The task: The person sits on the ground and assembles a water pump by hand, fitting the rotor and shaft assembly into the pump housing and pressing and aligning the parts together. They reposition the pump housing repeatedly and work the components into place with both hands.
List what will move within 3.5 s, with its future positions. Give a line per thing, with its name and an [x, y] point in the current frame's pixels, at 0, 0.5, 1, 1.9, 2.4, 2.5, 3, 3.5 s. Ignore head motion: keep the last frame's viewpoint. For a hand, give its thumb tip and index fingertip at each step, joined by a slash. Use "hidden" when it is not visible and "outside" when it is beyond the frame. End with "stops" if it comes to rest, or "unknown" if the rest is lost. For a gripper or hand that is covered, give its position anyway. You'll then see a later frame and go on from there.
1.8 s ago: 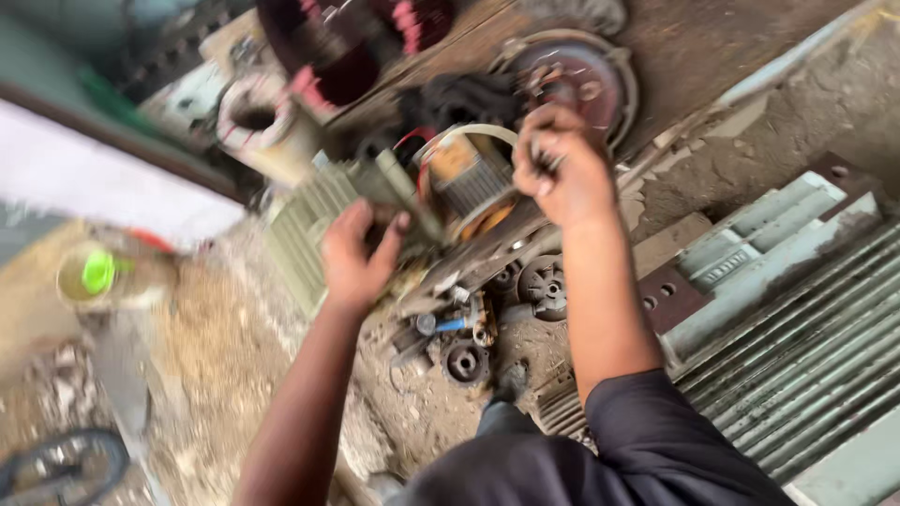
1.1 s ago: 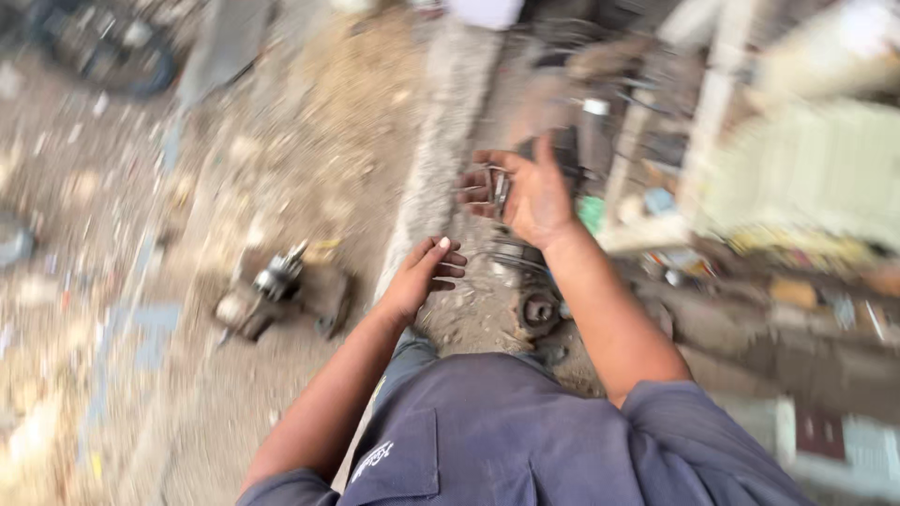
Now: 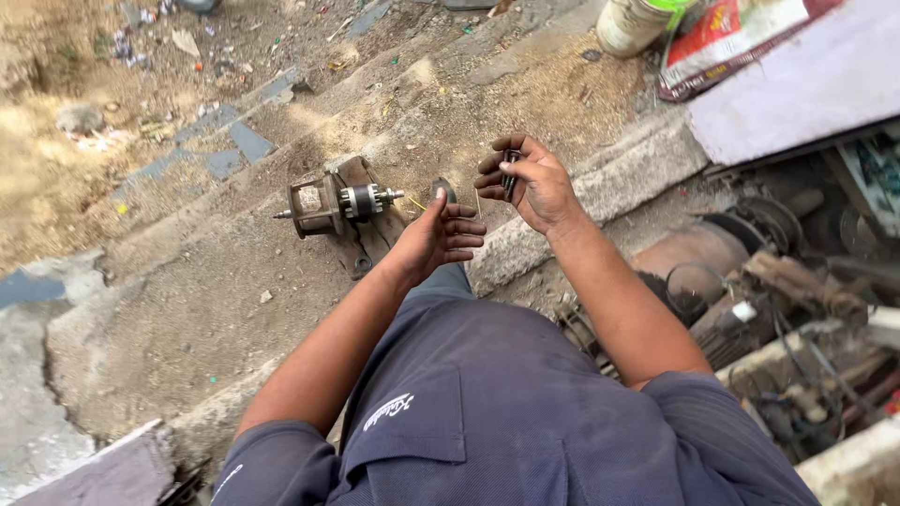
bunch of metal bolts: [509, 173] [453, 26] outside outside [196, 25] [184, 17] [150, 106] [187, 147]
left hand: [439, 190]/[474, 213] [407, 27]/[456, 57] outside [213, 53]/[232, 50] [204, 103]/[216, 102] [221, 94]/[234, 96] [190, 134]/[196, 129] [203, 157]/[200, 159]
right hand: [509, 164]/[498, 146] [446, 9]/[435, 3] outside outside [182, 48]/[183, 58] [169, 43]/[169, 55] [149, 135]/[153, 141] [197, 177]/[206, 181]

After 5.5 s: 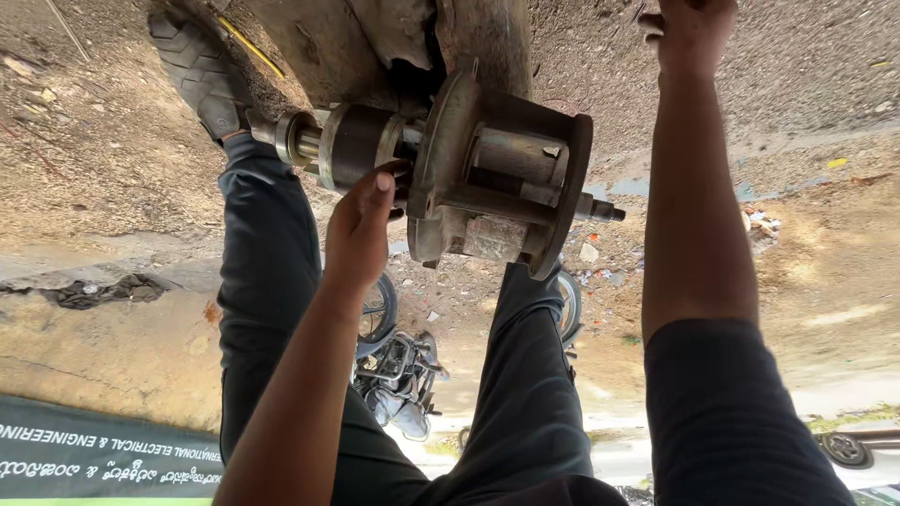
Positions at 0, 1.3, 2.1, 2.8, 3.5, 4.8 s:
pump housing with rotor and shaft: [447, 171] [448, 169] [494, 150] [511, 148] [522, 155] [533, 154]
left hand: [385, 177]/[405, 165] [445, 210]/[441, 194] [490, 217]/[446, 159] [473, 183]/[480, 108] [473, 201]/[472, 135] [474, 205]/[491, 122]
right hand: outside [521, 160]/[515, 141] [548, 124]/[545, 88] [556, 124]/[559, 100] [560, 135]/[573, 121] [581, 135]/[587, 121]

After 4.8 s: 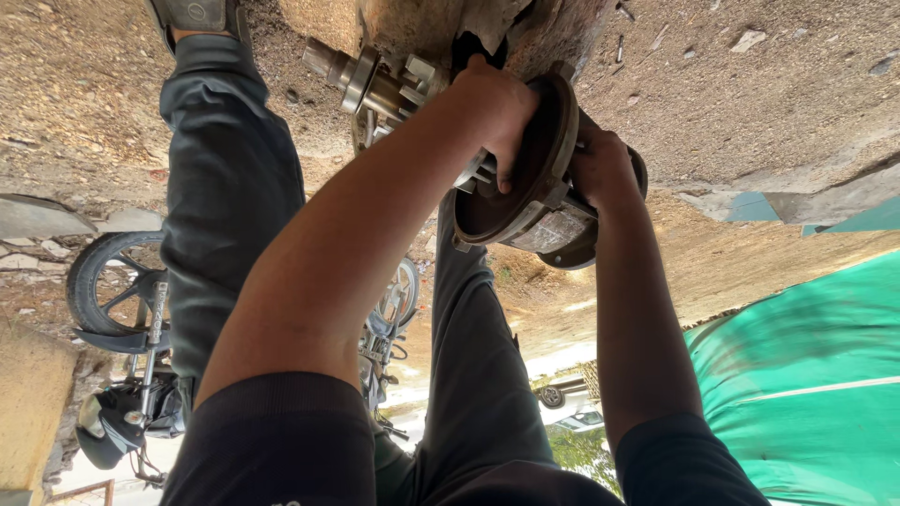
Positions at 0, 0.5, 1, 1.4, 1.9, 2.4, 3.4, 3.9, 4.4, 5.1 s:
pump housing with rotor and shaft: [527, 157] [530, 157] [493, 173] [494, 166] [511, 156] stops
left hand: [497, 195]/[508, 120] [492, 197]/[499, 130] [525, 234]/[551, 134] [492, 217]/[504, 141] [489, 195]/[509, 109] [492, 197]/[509, 111] stops
right hand: [565, 152]/[565, 140] [558, 154]/[560, 139] [522, 133]/[519, 130] [534, 132]/[523, 115] [539, 131]/[536, 140] [548, 131]/[542, 139] [554, 126]/[541, 141] [560, 129]/[543, 138] [559, 125]/[547, 140] [563, 120]/[539, 126]

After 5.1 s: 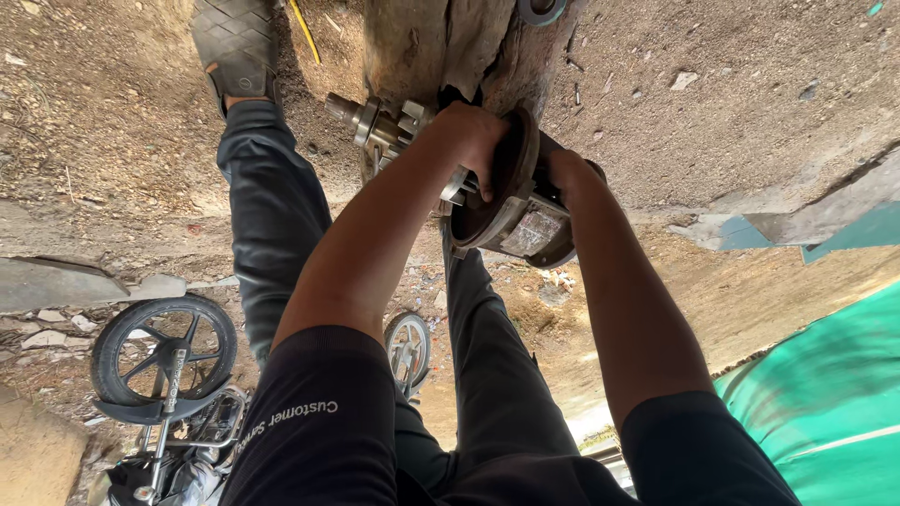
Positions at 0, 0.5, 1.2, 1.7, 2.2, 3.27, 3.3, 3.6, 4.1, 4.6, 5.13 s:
left hand: [485, 211]/[494, 144] [486, 213]/[493, 146] [488, 190]/[496, 141] [495, 184]/[505, 170] [567, 147]/[513, 158] [541, 157]/[515, 147] [540, 157]/[513, 150] stops
right hand: [538, 152]/[519, 160] [517, 155]/[514, 161] [519, 146]/[511, 151] [521, 174]/[516, 166] [504, 160]/[505, 152] [499, 177]/[498, 173] [500, 178]/[498, 177] [508, 154]/[501, 178] [509, 157]/[493, 170] [506, 157]/[498, 179] [517, 143]/[490, 140]

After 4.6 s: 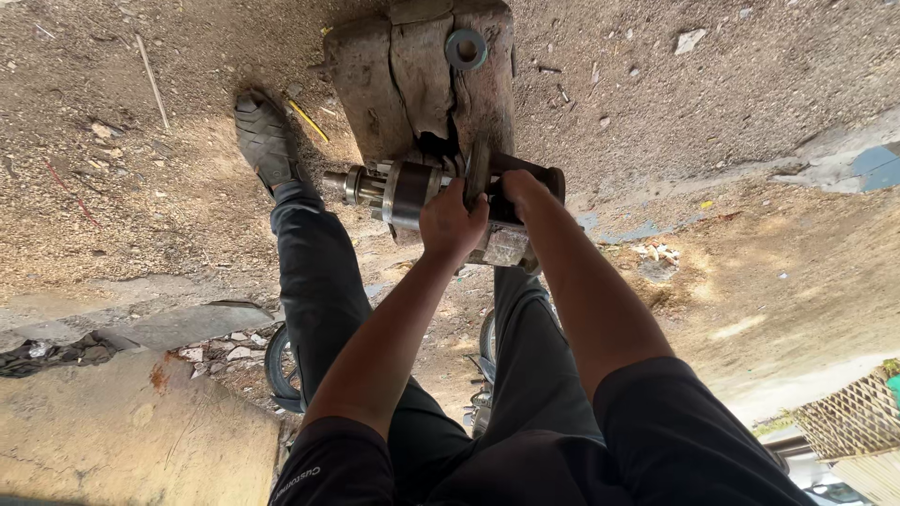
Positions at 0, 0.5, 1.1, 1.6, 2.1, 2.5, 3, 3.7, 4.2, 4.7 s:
pump housing with rotor and shaft: [467, 202] [466, 205] [466, 204] [466, 206] [467, 202] [472, 199] [484, 189] stops
left hand: [490, 185]/[472, 186] [488, 186]/[472, 186] [489, 185]/[474, 185] [490, 184]/[474, 185] [494, 197]/[459, 181] [500, 218]/[466, 190] [511, 226]/[475, 190] stops
right hand: [484, 180]/[483, 199] [486, 168]/[465, 169] [483, 169]/[465, 172] [486, 167]/[464, 173] [489, 168]/[479, 175] [488, 161]/[474, 166] [506, 151]/[500, 166] [515, 156]/[504, 168] stops

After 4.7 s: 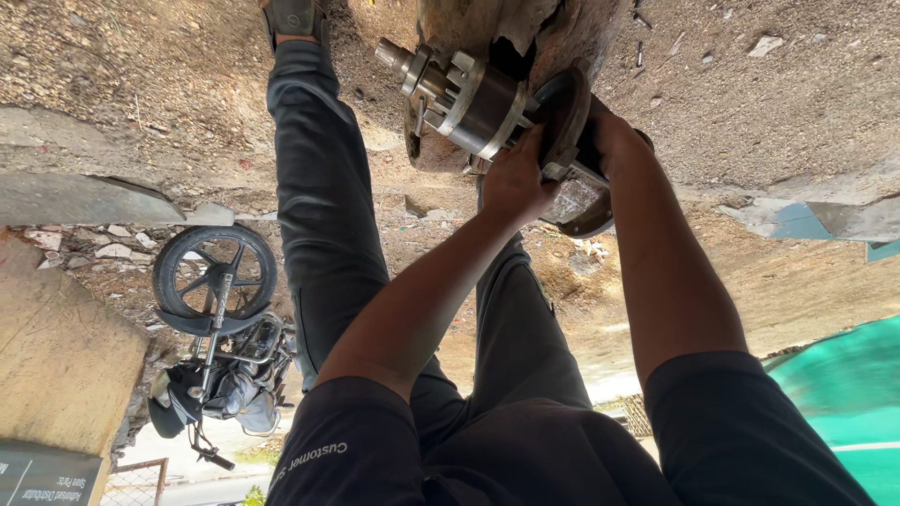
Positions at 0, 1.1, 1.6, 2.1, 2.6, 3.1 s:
pump housing with rotor and shaft: [537, 135] [522, 140] [521, 137] [506, 134] [528, 136] [554, 146]
left hand: [558, 187]/[534, 117] [539, 164]/[519, 123] [519, 166]/[508, 138] [502, 165]/[493, 146] [534, 140]/[521, 118] [568, 138]/[544, 126]
right hand: [579, 104]/[557, 112] [671, 42]/[678, 35] unknown

